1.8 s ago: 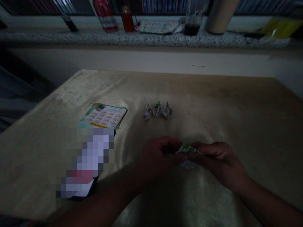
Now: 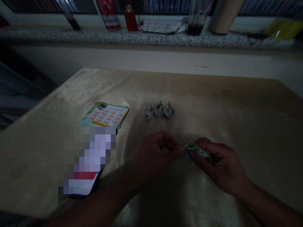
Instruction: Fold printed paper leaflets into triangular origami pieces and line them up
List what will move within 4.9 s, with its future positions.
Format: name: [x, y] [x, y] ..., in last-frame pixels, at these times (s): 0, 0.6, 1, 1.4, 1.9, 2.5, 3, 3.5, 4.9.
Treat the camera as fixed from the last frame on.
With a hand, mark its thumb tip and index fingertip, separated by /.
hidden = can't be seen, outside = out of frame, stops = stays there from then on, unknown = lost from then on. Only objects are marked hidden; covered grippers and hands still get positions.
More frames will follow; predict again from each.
folded printed paper leaflet: [194, 151] [195, 151] [194, 152] [193, 151] [185, 150] [184, 151] [185, 154] [187, 158] [182, 154]
left hand: [186, 154]/[176, 148] [186, 156]/[178, 151] [185, 154]/[172, 151] [187, 154]/[176, 146] [185, 152]/[179, 139] [189, 155]/[189, 156] [192, 158]/[193, 158] [194, 162]/[194, 165] [185, 158]/[191, 152]
right hand: [189, 152]/[188, 157] [189, 152]/[190, 157] [188, 153]/[188, 160] [187, 151]/[190, 161] [190, 153]/[191, 160] [192, 157]/[196, 163] [196, 155]/[196, 167] [194, 158]/[202, 176] [193, 157]/[183, 151]

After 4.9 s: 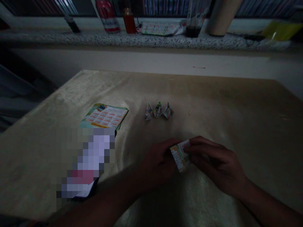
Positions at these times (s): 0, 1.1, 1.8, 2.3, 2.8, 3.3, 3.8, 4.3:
folded printed paper leaflet: [181, 155] [191, 151] [189, 150] [189, 152] [187, 157] [191, 156] [191, 157] [191, 153]
left hand: [184, 159]/[190, 152] [181, 160]/[184, 154] [181, 154]/[179, 162] [181, 156]/[179, 162] [181, 155]/[181, 156] [179, 153]/[181, 154] [181, 154]/[181, 156] [187, 160]/[181, 145]
right hand: [191, 158]/[181, 152] [201, 159]/[200, 154] [196, 153]/[198, 161] [195, 152]/[200, 163] [190, 160]/[196, 165] [184, 163]/[188, 168] [186, 162]/[189, 172] [190, 160]/[192, 171]

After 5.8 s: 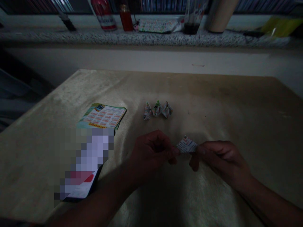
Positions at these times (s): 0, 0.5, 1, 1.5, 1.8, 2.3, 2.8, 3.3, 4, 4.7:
folded printed paper leaflet: [187, 146] [187, 144] [187, 146] [192, 152] [194, 157] [184, 147] [185, 158] [185, 161] [188, 153] [186, 155]
left hand: [181, 152]/[172, 152] [182, 157]/[185, 138] [184, 160]/[186, 141] [187, 166]/[192, 147] [189, 157]/[189, 149] [182, 152]/[181, 150] [187, 161]/[188, 161] [185, 165]/[190, 164] [186, 154]/[184, 156] [185, 155]/[183, 154]
right hand: [197, 149]/[193, 165] [192, 151]/[192, 148] [190, 151]/[186, 146] [191, 151]/[192, 148] [191, 156]/[192, 148] [193, 150]/[193, 152] [192, 159]/[190, 160] [193, 164]/[189, 164] [192, 157]/[193, 160] [188, 157]/[193, 167]

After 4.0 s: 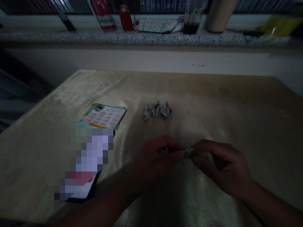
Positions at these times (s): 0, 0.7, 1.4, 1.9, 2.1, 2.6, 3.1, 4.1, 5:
folded printed paper leaflet: [187, 153] [186, 155] [187, 149] [190, 147] [191, 148] [193, 147] [188, 159] [191, 151] [197, 163]
left hand: [185, 154]/[184, 156] [185, 155]/[183, 154] [185, 153]/[183, 147] [187, 158]/[179, 145] [187, 159]/[177, 150] [188, 159]/[180, 147] [190, 157]/[197, 153] [187, 161]/[192, 147] [195, 166]/[193, 154]
right hand: [192, 157]/[193, 160] [187, 157]/[193, 167] [189, 155]/[195, 167] [190, 154]/[197, 168] [188, 155]/[197, 170] [189, 156]/[195, 168] [188, 164]/[182, 170] [193, 153]/[187, 147] [191, 156]/[193, 153]

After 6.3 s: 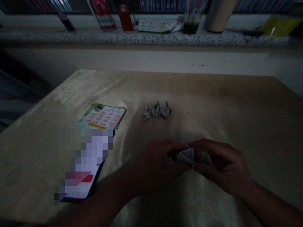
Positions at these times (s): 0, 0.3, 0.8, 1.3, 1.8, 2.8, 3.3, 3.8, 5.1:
folded printed paper leaflet: [187, 156] [186, 150] [188, 151] [197, 171] [200, 184] [191, 156] [193, 162] [190, 161] [192, 169]
left hand: [188, 167]/[191, 154] [188, 161]/[189, 150] [190, 164]/[189, 149] [195, 176]/[197, 164] [193, 179]/[198, 175] [194, 167]/[194, 167] [193, 172]/[194, 172] [192, 169]/[193, 171] [194, 172]/[190, 176]
right hand: [191, 165]/[190, 149] [190, 157]/[188, 152] [187, 161]/[186, 158] [202, 168]/[191, 167] [205, 180]/[192, 169] [195, 165]/[194, 176] [194, 170]/[197, 184] [192, 172]/[193, 181] [187, 180]/[202, 190]

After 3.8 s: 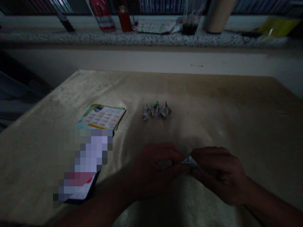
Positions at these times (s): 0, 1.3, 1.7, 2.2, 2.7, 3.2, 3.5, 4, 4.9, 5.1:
folded printed paper leaflet: [189, 161] [192, 169] [187, 163] [187, 162] [187, 166] [189, 165] [189, 163] [187, 158] [186, 154] [188, 157]
left hand: [191, 169]/[192, 171] [193, 173]/[189, 176] [184, 155]/[182, 162] [186, 157]/[189, 160] [189, 160]/[189, 162] [191, 158]/[187, 165] [194, 161]/[189, 163] [198, 181]/[188, 148] [189, 157]/[189, 168] [192, 159]/[188, 166]
right hand: [192, 172]/[193, 181] [187, 180]/[201, 190] [187, 170]/[192, 181] [189, 161]/[186, 168] [191, 163]/[192, 168] [193, 161]/[198, 168] [192, 161]/[195, 167] [191, 155]/[197, 161] [189, 154]/[191, 165] [190, 164]/[193, 181]

